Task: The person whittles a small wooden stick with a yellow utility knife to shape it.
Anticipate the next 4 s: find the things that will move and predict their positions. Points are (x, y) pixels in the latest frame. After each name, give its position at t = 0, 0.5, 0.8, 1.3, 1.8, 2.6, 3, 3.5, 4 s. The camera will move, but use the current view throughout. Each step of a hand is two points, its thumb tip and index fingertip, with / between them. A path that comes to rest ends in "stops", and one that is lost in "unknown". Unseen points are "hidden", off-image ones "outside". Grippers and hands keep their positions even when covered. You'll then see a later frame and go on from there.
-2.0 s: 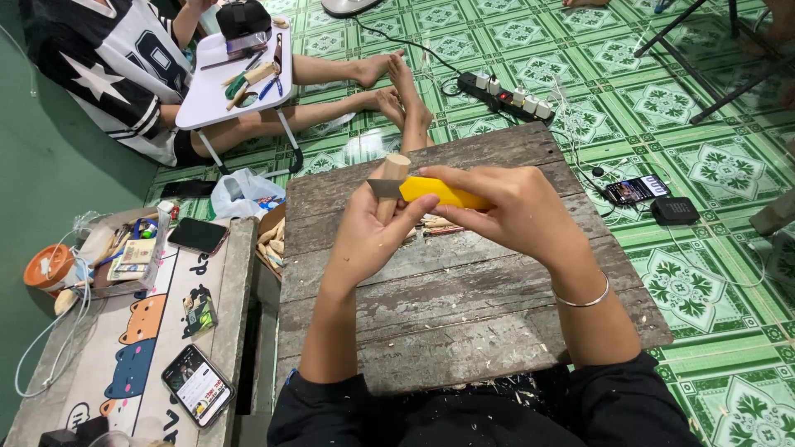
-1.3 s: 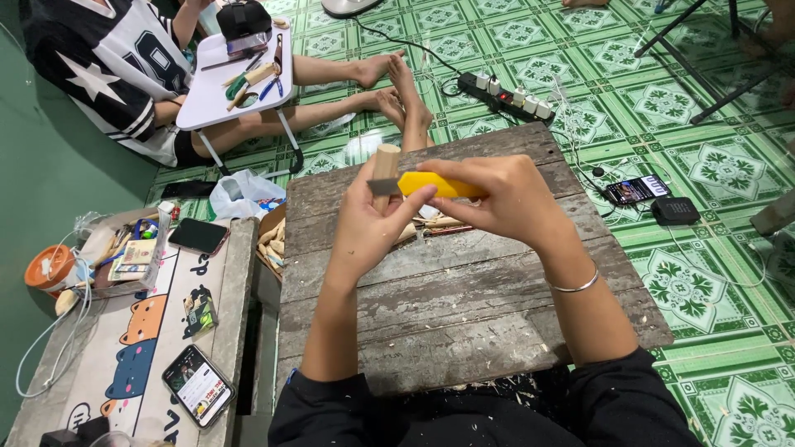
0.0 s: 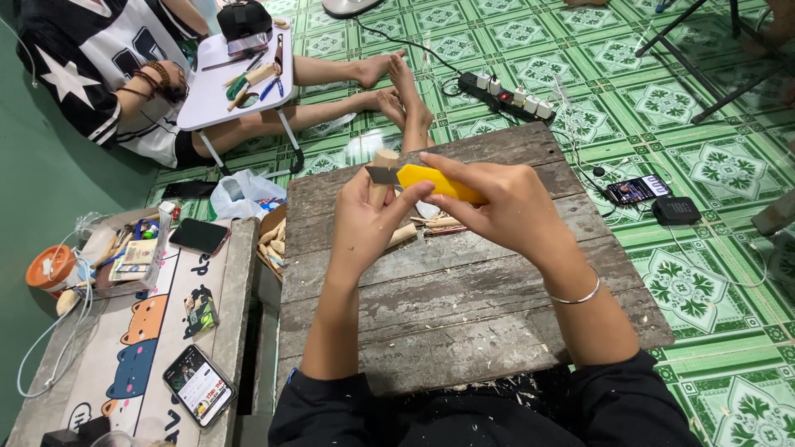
yellow utility knife: (432, 181) (417, 177) (411, 175) (415, 171) (430, 184) (421, 183) (423, 181) (431, 179) (433, 175)
tapered pale wooden stick: (380, 180) (369, 174) (363, 170) (381, 174) (418, 182) (403, 185) (404, 185) (411, 183) (415, 180)
left hand: (436, 183)/(396, 202) (428, 172)/(387, 197) (416, 168)/(375, 196) (423, 172)/(392, 192) (443, 183)/(413, 187) (434, 193)/(410, 198) (434, 190)/(403, 198) (442, 184)/(408, 198) (447, 178)/(415, 191)
right hand: (435, 197)/(423, 158) (417, 194)/(411, 153) (403, 187)/(402, 154) (411, 184)/(412, 169) (416, 183)/(408, 158) (410, 195)/(414, 176) (415, 189)/(419, 178) (420, 184)/(424, 177) (418, 183)/(421, 181)

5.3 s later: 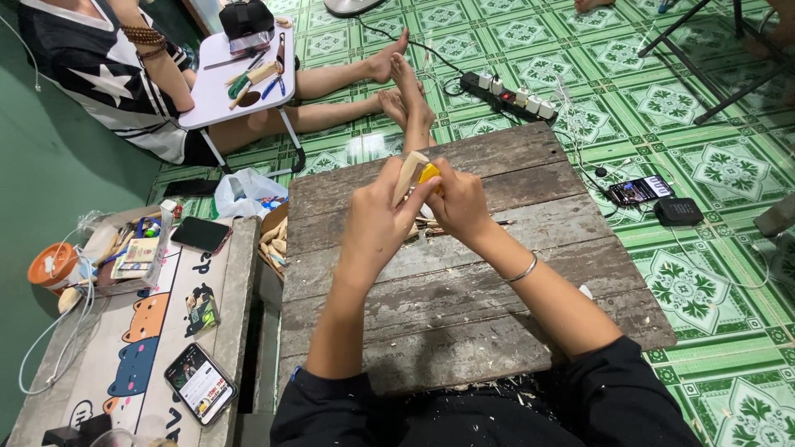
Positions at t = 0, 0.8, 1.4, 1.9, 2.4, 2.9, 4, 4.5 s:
tapered pale wooden stick: (404, 180) (399, 177) (398, 183) (394, 178) (394, 179) (393, 176) (388, 179) (384, 179)
left hand: (439, 182)/(408, 194) (442, 180)/(405, 193) (437, 187)/(408, 204) (442, 176)/(402, 201) (438, 179)/(406, 198) (439, 176)/(408, 186) (439, 175)/(409, 182) (429, 173)/(392, 198)

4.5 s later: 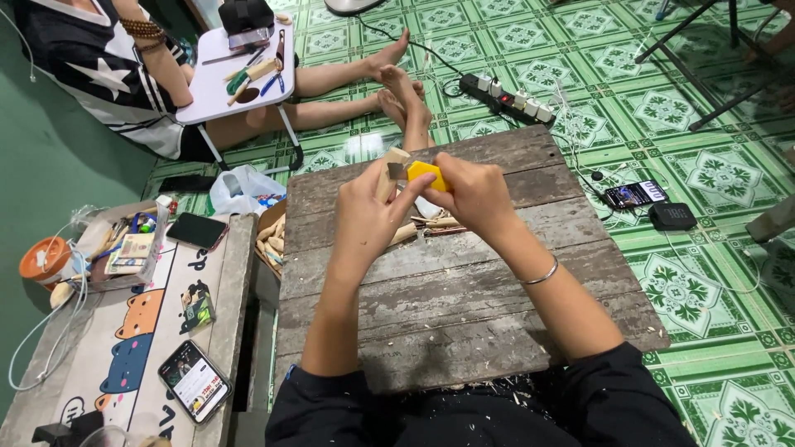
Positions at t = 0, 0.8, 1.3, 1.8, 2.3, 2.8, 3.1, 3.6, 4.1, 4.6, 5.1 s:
left hand: (433, 172)/(395, 197) (434, 183)/(407, 166) (445, 183)/(427, 179) (440, 173)/(409, 190) (442, 176)/(413, 182) (434, 174)/(397, 192) (439, 170)/(405, 185) (440, 173)/(404, 188) (436, 166)/(404, 190) (446, 181)/(415, 178) (443, 179)/(414, 172)

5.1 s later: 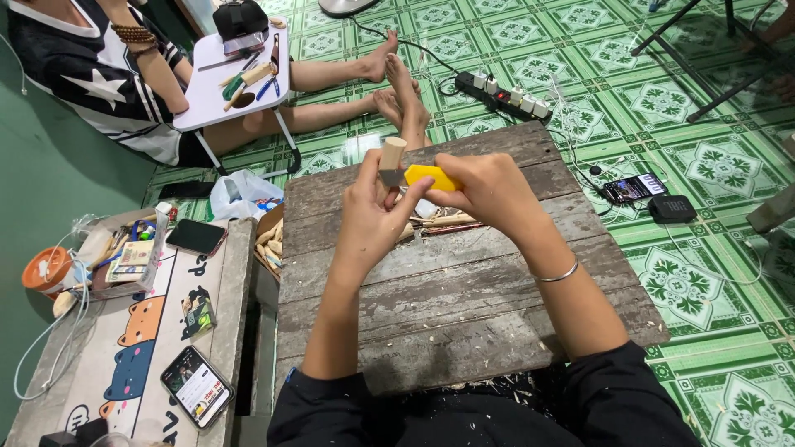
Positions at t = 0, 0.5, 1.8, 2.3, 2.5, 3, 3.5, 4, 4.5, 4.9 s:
left hand: (436, 177)/(407, 171) (433, 172)/(402, 178) (433, 181)/(408, 185) (429, 171)/(401, 187) (430, 165)/(403, 189) (431, 180)/(402, 181) (435, 173)/(405, 185) (441, 194)/(414, 187) (439, 171)/(410, 184) (423, 168)/(405, 174)
right hand: (421, 193)/(442, 175) (419, 188)/(441, 171) (423, 190)/(444, 170) (419, 186)/(443, 173) (407, 183)/(437, 172) (415, 200)/(440, 184) (418, 190)/(443, 175) (436, 205)/(449, 180) (426, 190)/(449, 171) (416, 180)/(443, 177)

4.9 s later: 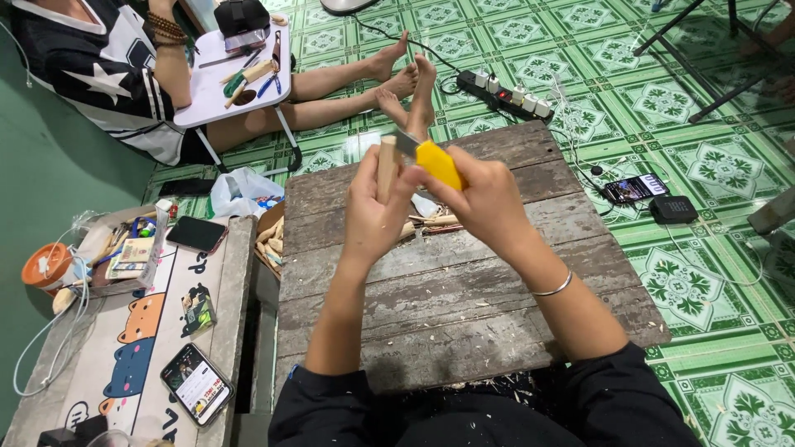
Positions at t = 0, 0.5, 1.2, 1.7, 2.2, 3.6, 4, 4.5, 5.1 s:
yellow utility knife: (440, 165) (470, 140) (453, 145) (436, 178) (430, 170) (303, 210) (364, 188) (416, 166) (430, 163)
tapered pale wooden stick: (386, 169) (399, 159) (408, 146) (395, 131) (390, 132) (243, 189) (293, 159) (378, 127) (388, 116)
left hand: (424, 166)/(406, 172) (390, 159)/(384, 136) (399, 169)/(421, 151) (419, 174)/(402, 120) (414, 164)/(399, 128) (276, 226)/(239, 186) (334, 209)/(294, 146) (402, 180)/(382, 124) (424, 146)/(396, 99)
right hand: (418, 179)/(444, 175) (443, 157)/(441, 139) (445, 160)/(447, 120) (430, 191)/(429, 161) (423, 182)/(422, 150) (311, 220)/(297, 187) (372, 198)/(362, 159) (427, 177)/(415, 138) (427, 176)/(426, 141)

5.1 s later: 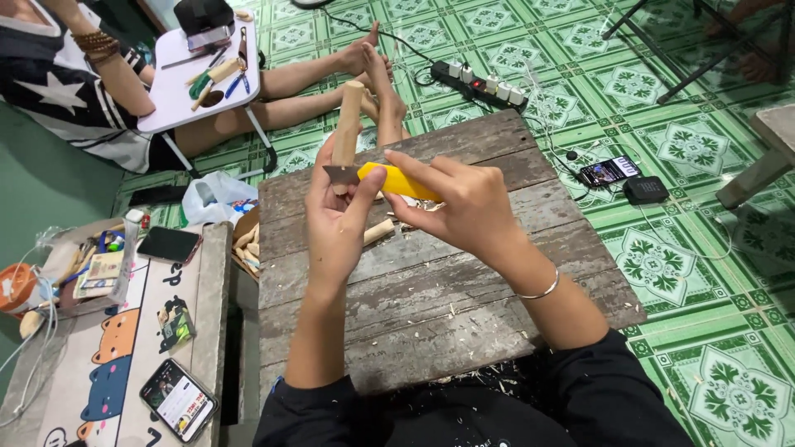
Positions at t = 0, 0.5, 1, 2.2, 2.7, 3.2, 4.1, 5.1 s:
tapered pale wooden stick: (345, 137) (352, 139) (337, 140) (338, 142) (360, 143) (356, 143) (362, 151) (363, 149)
left hand: (385, 167)/(353, 117) (397, 168)/(358, 123) (390, 173)/(338, 127) (373, 161)/(336, 123) (402, 186)/(356, 133) (395, 177)/(348, 123) (396, 179)/(365, 132) (403, 170)/(365, 125)

